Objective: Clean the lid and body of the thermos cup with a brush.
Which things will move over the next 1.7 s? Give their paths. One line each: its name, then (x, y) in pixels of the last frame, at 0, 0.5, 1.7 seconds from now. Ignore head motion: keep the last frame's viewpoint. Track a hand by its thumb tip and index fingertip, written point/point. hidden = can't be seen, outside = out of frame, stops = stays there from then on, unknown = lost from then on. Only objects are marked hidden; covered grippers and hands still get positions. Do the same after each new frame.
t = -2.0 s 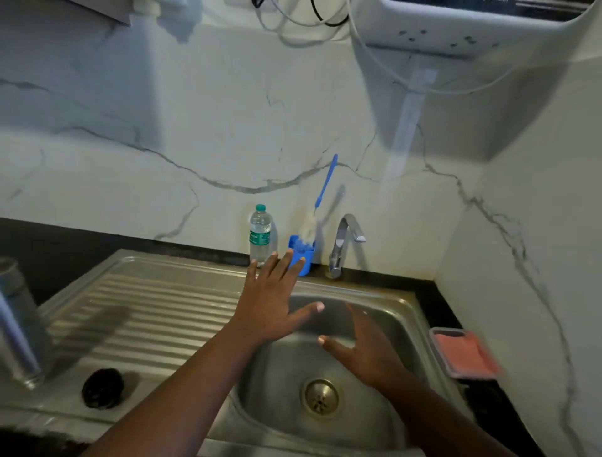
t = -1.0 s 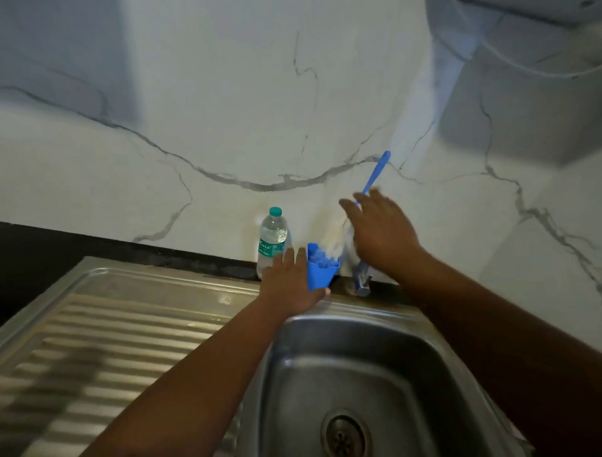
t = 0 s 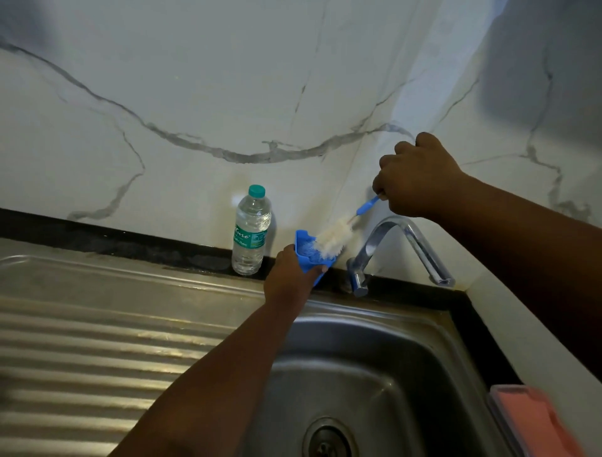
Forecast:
blue and white bottle brush: (336, 236) (352, 226) (497, 255)
left hand: (326, 264)/(298, 250) (326, 264)/(297, 251) outside
right hand: (391, 184)/(385, 190) (421, 176)/(413, 181) outside

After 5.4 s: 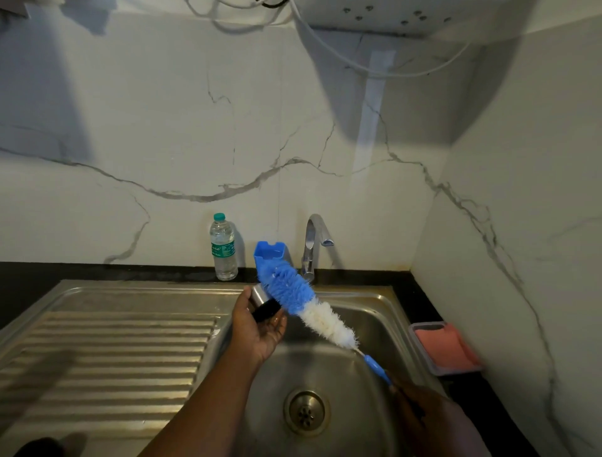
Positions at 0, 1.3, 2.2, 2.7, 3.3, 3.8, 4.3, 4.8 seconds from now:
blue and white bottle brush: (325, 320) (339, 339) (318, 316) (316, 314) (299, 332) (289, 307) (304, 308) (310, 308)
steel thermos cup lid: (264, 302) (265, 308) (266, 312) (267, 308) (253, 302) (249, 264) (261, 270) (267, 271)
left hand: (254, 286)/(270, 294) (259, 300)/(274, 302) (267, 308)/(272, 300) (263, 294)/(275, 305) (260, 285)/(270, 290) (244, 255)/(264, 267) (267, 258)/(273, 266) (269, 258)/(274, 267)
right hand: (385, 396)/(381, 381) (399, 419)/(395, 411) (380, 380)/(374, 370) (363, 392)/(362, 385) (367, 371)/(352, 359) (351, 356)/(341, 371) (364, 355)/(354, 371) (367, 354)/(359, 368)

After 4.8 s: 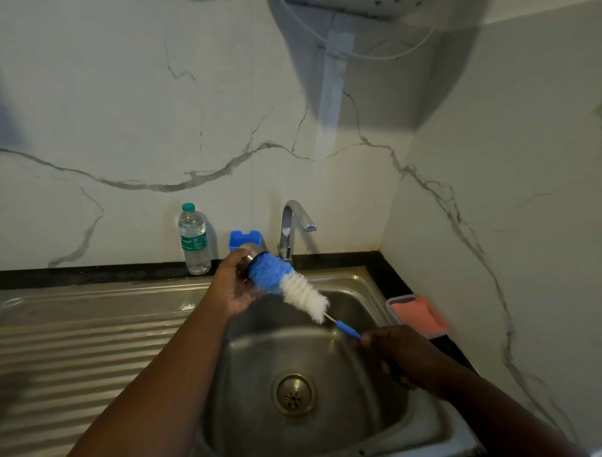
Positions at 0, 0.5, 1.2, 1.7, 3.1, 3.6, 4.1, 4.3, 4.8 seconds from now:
blue and white bottle brush: (303, 295) (308, 302) (346, 349) (303, 383) hidden hidden hidden hidden hidden
steel thermos cup lid: (250, 261) (251, 265) (216, 321) (138, 449) hidden (119, 456) stops
left hand: (253, 248)/(256, 256) (257, 250)/(263, 261) (242, 315)/(217, 312) (180, 450)/(124, 448) unknown
right hand: (361, 333)/(356, 346) (366, 343)/(365, 362) (415, 369)/(407, 390) (363, 405)/(379, 423) unknown

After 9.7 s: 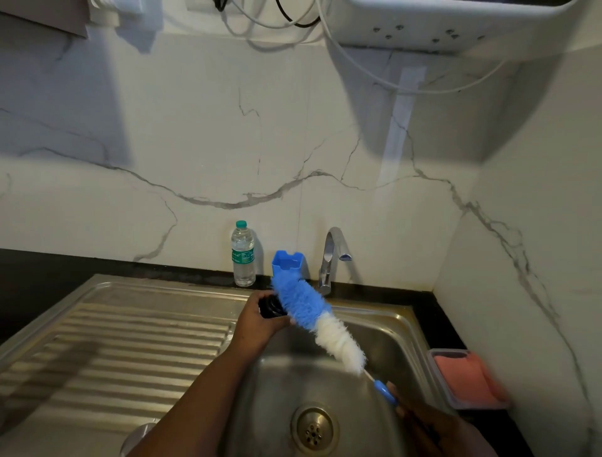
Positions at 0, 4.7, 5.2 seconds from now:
steel thermos body: hidden (212, 289) (200, 288)

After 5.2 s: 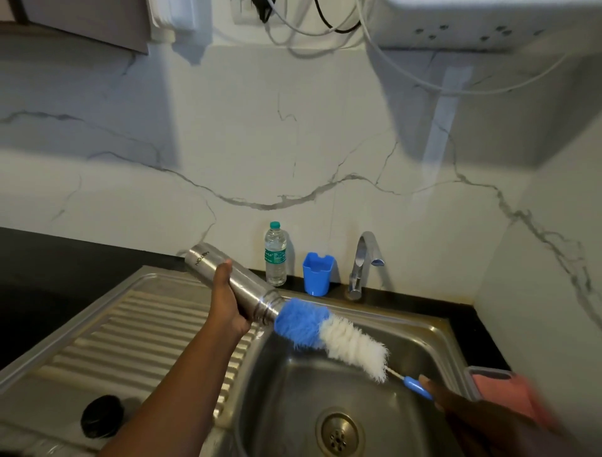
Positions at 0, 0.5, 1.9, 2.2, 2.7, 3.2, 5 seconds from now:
blue and white bottle brush: hidden (325, 337) (306, 335) (319, 342) (322, 352) (310, 348) hidden
steel thermos body: (235, 284) (291, 297) (260, 294) (289, 297) (282, 318) (263, 303) (261, 285)
left hand: (239, 262)/(246, 278) (292, 271)/(299, 290) (270, 272)/(268, 292) (286, 275)/(299, 291) (286, 292)/(287, 313) (256, 285)/(279, 292) (274, 274)/(280, 285)

